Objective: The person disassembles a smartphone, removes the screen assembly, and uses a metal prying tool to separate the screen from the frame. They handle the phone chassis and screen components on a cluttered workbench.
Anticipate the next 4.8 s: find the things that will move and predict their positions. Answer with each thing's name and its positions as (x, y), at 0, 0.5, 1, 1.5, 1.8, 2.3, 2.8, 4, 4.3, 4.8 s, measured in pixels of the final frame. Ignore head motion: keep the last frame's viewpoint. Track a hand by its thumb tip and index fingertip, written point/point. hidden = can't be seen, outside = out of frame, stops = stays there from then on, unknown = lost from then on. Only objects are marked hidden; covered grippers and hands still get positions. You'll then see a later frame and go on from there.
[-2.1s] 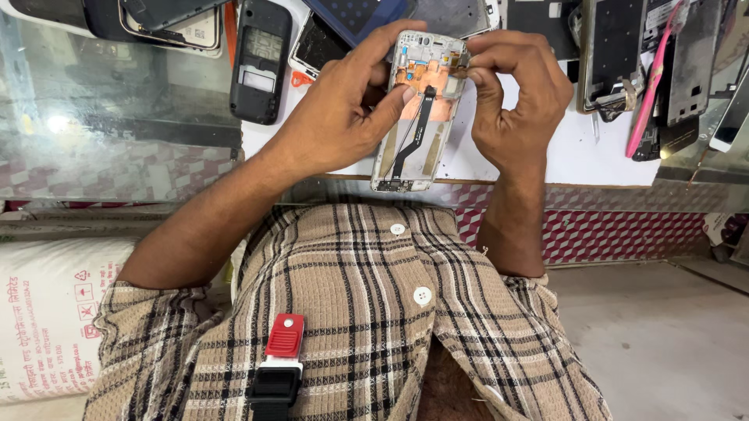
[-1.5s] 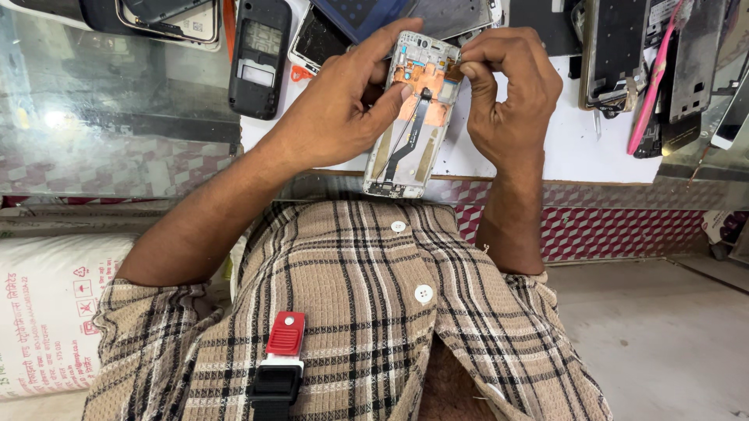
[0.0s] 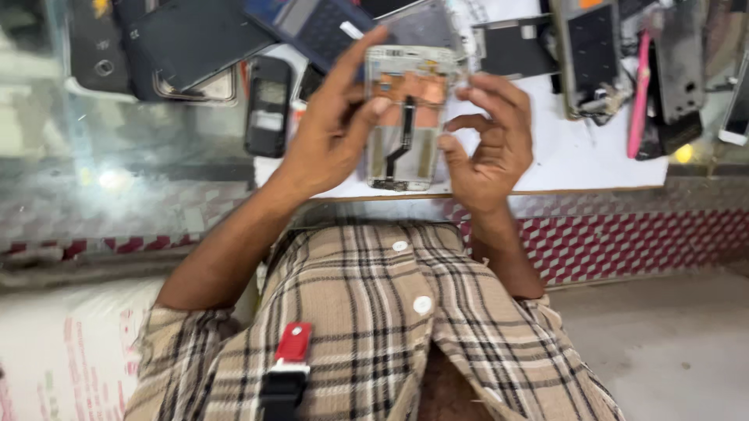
silver phone chassis with copper foil: (408, 117) (354, 70) hidden hidden hidden hidden hidden hidden hidden hidden
black phone screen with blue backing: hidden (362, 67) (287, 60) (336, 73) (321, 82) (300, 76) (360, 84) (406, 115) (401, 113) (408, 116)
black glass shield card with gold lettering: hidden hidden hidden hidden hidden (490, 214) (554, 99) (562, 40) (550, 49) (531, 43)
left hand: (380, 105)/(372, 32) (376, 97)/outside (221, 56)/outside (275, 43)/(358, 33) (246, 40)/(348, 18) (216, 47)/(308, 22) (288, 47)/(376, 38) (345, 90)/(405, 78) (343, 91)/(385, 65) (346, 59)/(423, 66)
right hand: (438, 132)/(476, 84) (357, 158)/(386, 89) (652, 133)/(694, 132) (623, 130)/(643, 123) (643, 141)/(656, 141) (467, 241)/(454, 228) (468, 117)/(491, 85) (446, 73)/(459, 72) (438, 88)/(454, 80) (463, 90)/(466, 80)

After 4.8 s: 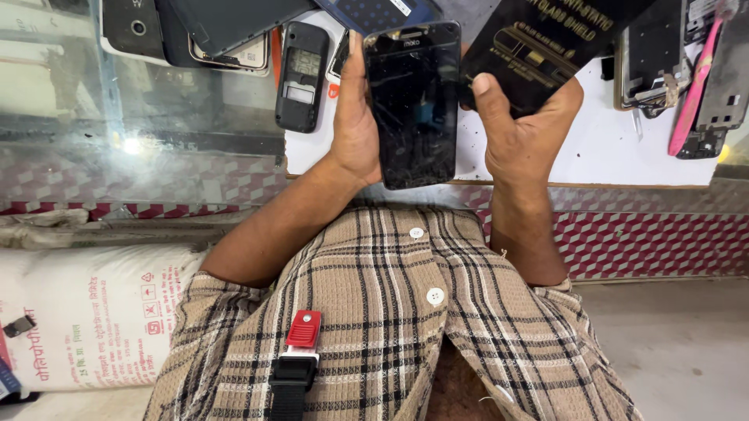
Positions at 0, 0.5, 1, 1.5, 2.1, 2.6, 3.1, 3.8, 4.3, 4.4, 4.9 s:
black phone screen with blue backing: (414, 105) (404, 115) (402, 101) (385, 85) (370, 79) (371, 79) (367, 76) (352, 82) (345, 75) (341, 71) (354, 101)
black glass shield card with gold lettering: (562, 28) (557, 56) (533, 53) (502, 67) (482, 60) (466, 67) (467, 53) (480, 54) (491, 49) (491, 42) (472, 55)
left hand: (349, 37)/(435, 48) (348, 33)/(433, 36) (331, 32)/(422, 50) (304, 25)/(398, 33) (285, 31)/(379, 32) (291, 36)/(371, 27) (285, 41)/(365, 28) (259, 43)/(348, 31) (246, 56)/(341, 22) (250, 58)/(343, 15) (258, 55)/outside
right hand: (478, 79)/(483, 68) (457, 118)/(466, 124) (451, 107)/(459, 101) (438, 127)/(447, 128) (440, 116)/(443, 103) (433, 124)/(438, 99) (456, 103)/(447, 91) (463, 102)/(453, 92) (467, 102)/(460, 94) (464, 104)/(457, 93) (457, 107)/(452, 92)

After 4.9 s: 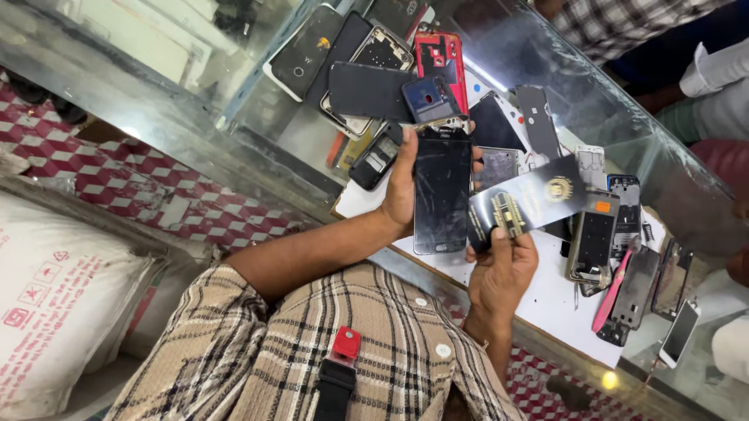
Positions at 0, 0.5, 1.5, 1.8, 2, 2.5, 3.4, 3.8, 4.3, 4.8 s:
silver phone chassis with copper foil: (446, 181) (443, 172) (460, 173) (464, 177) (464, 179) (485, 185) (493, 184) (496, 189) (493, 189) (475, 178)
black phone screen with blue backing: (442, 191) (437, 187) (481, 182) (483, 191) (481, 185) (497, 201) (498, 205) (488, 216) (477, 230) (475, 208)
black glass shield card with gold lettering: (527, 201) (542, 197) stops
left hand: (402, 132)/(466, 130) (397, 122)/(466, 124) (466, 178)/(481, 127) (484, 199)/(478, 122) (482, 193)/(475, 126) (472, 248)/(483, 173) (472, 242)/(466, 179) (478, 245)/(454, 191) (475, 248)/(481, 189) (464, 224)/(474, 168)
right hand: (500, 228)/(498, 217) (538, 226)/(557, 213) (450, 244)/(497, 190) (447, 243)/(495, 192) (437, 239)/(496, 191) (422, 240)/(492, 197) (436, 235)/(502, 199) (455, 236)/(513, 200) (444, 243)/(508, 199) (432, 241)/(497, 200)

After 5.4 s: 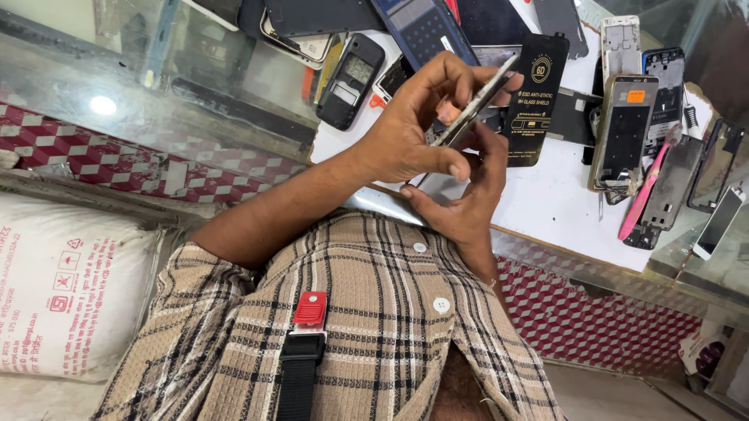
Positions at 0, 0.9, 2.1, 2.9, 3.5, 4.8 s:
silver phone chassis with copper foil: (462, 117) (496, 113) (475, 144) (463, 145) (460, 158) (446, 160)
left hand: (463, 178)/(456, 108) (494, 129)/(475, 34) (465, 96)/(519, 99) (439, 68)/(510, 95) (450, 68)/(508, 111) (466, 125)/(486, 108)
right hand: (406, 189)/(476, 125) (479, 157)/(517, 119) (488, 139)/(499, 142) (484, 142)/(497, 143) (507, 121)/(521, 123) (473, 159)/(482, 148)

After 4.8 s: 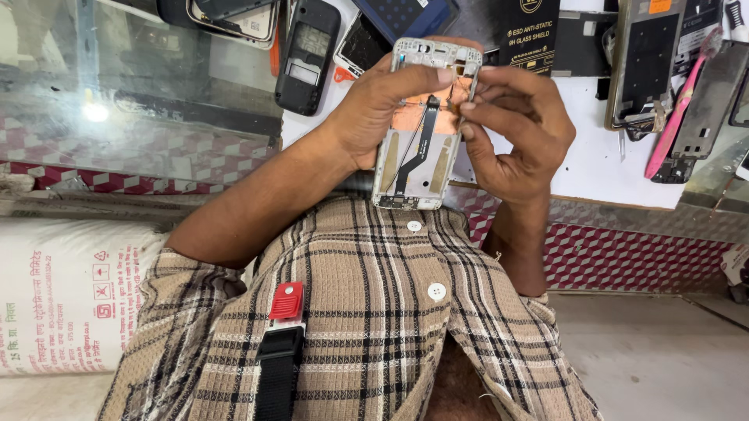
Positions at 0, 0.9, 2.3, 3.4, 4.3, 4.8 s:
silver phone chassis with copper foil: (426, 124) (417, 143) (412, 137) (418, 135) (409, 132) (404, 129)
left hand: (441, 78)/(467, 51) (440, 141)/(458, 83) (431, 126)/(452, 80) (421, 145)/(451, 67) (432, 130)/(452, 84) (435, 131)/(447, 78)
right hand: (456, 118)/(465, 103) (471, 136)/(482, 125) (447, 124)/(450, 115) (447, 120)/(450, 113) (449, 116)/(450, 109) (437, 110)/(443, 107)

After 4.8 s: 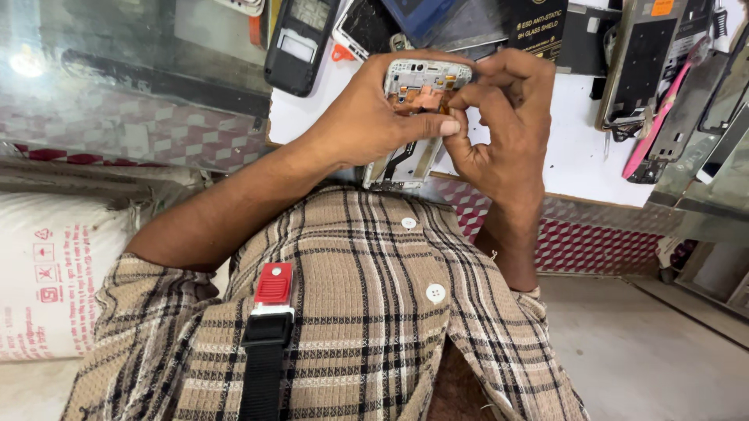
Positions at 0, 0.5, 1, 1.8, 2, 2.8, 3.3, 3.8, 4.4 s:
silver phone chassis with copper foil: (415, 124) (411, 125) (412, 124) (413, 123) (417, 123) (418, 127) (420, 124) (409, 64) (434, 64)
left hand: (450, 128)/(467, 71) (442, 124)/(469, 81) (441, 118)/(459, 77) (446, 111)/(464, 61) (446, 111)/(465, 61) (449, 118)/(468, 73) (453, 116)/(469, 70) outside outside
right hand: (450, 104)/(459, 103) (461, 105)/(467, 95) (471, 86)/(477, 75) (456, 101)/(467, 69) (454, 103)/(461, 77) (469, 85)/(479, 76) (473, 77)/(484, 74) (384, 171)/(475, 80) (409, 157)/(487, 78)

